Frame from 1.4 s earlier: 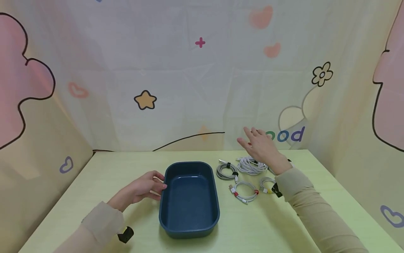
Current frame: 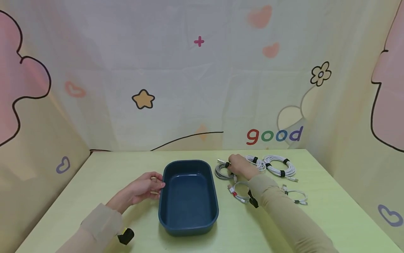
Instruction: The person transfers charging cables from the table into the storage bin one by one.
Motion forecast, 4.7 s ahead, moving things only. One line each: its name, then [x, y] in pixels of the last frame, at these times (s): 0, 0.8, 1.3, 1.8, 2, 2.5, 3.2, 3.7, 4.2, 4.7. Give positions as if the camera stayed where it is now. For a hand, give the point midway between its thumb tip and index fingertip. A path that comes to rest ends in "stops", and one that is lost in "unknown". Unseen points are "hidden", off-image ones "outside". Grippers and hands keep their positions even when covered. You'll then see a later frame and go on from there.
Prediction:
gray braided cable with black straps: [225, 171] [225, 170] [225, 163] [218, 161] [213, 161] [203, 163] [188, 170] [183, 175] [184, 185] [184, 185]
right hand: [231, 165] [230, 163] [231, 159] [224, 157] [220, 156] [210, 158] [196, 162] [191, 167] [197, 160] [221, 162]

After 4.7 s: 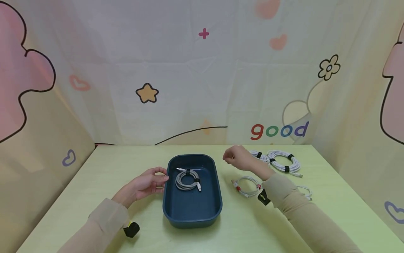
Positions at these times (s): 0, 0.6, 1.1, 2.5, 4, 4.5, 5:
white cable with red straps: [247, 186] [247, 186] [248, 185] [238, 171] [198, 181] [189, 189] [191, 202]
right hand: [225, 158] [244, 175] [246, 172] [240, 162] [201, 168] [193, 175] [194, 171]

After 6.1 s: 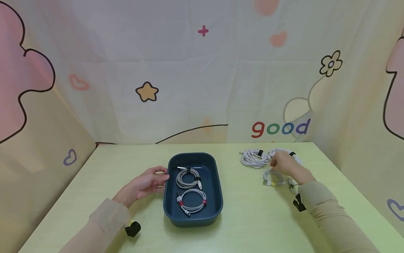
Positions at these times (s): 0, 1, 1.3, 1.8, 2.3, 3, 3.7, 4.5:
small white cable with yellow strap: [273, 178] [274, 179] [271, 178] [262, 174] [252, 170] [238, 163] [220, 161] [206, 161]
right hand: [268, 165] [271, 169] [268, 168] [260, 164] [251, 160] [238, 156] [222, 153] [210, 153]

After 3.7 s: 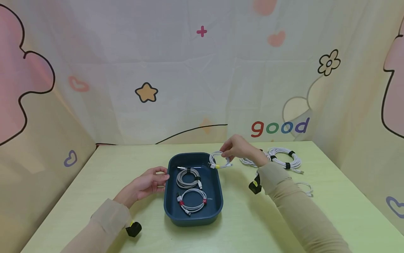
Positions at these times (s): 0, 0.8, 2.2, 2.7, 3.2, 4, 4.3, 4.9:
small white cable with yellow strap: [220, 160] [206, 161] [202, 174] stops
thin white cable with gray-green straps: [304, 188] [304, 188] [304, 188] [304, 188] [304, 188] [289, 183] [284, 181] [272, 173]
right hand: [221, 153] [209, 153] [259, 150] [285, 166] [299, 178] [290, 175] [285, 173] [272, 166]

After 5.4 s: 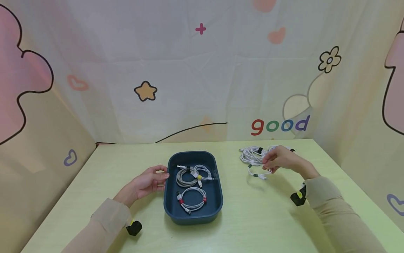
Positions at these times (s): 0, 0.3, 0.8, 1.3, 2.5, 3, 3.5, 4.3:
thin white cable with gray-green straps: [259, 170] [251, 169] [239, 167] [225, 168] [204, 203] stops
right hand: [261, 162] [255, 161] [243, 159] [229, 160] [219, 156] [261, 147] [261, 157] [260, 158]

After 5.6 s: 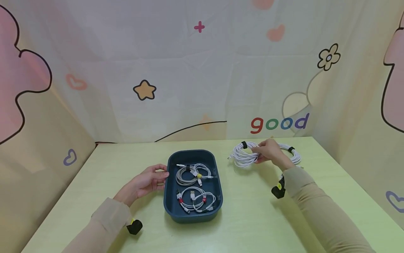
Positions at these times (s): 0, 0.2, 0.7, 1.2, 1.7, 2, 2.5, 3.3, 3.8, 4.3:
thick white cable bundle with one black strap: [245, 155] [242, 153] [234, 151] [221, 151] [207, 154] [199, 158] [189, 164] [187, 172] stops
right hand: [252, 150] [249, 148] [241, 146] [229, 145] [216, 147] [208, 150] [200, 155] [223, 140] [263, 139] [285, 149]

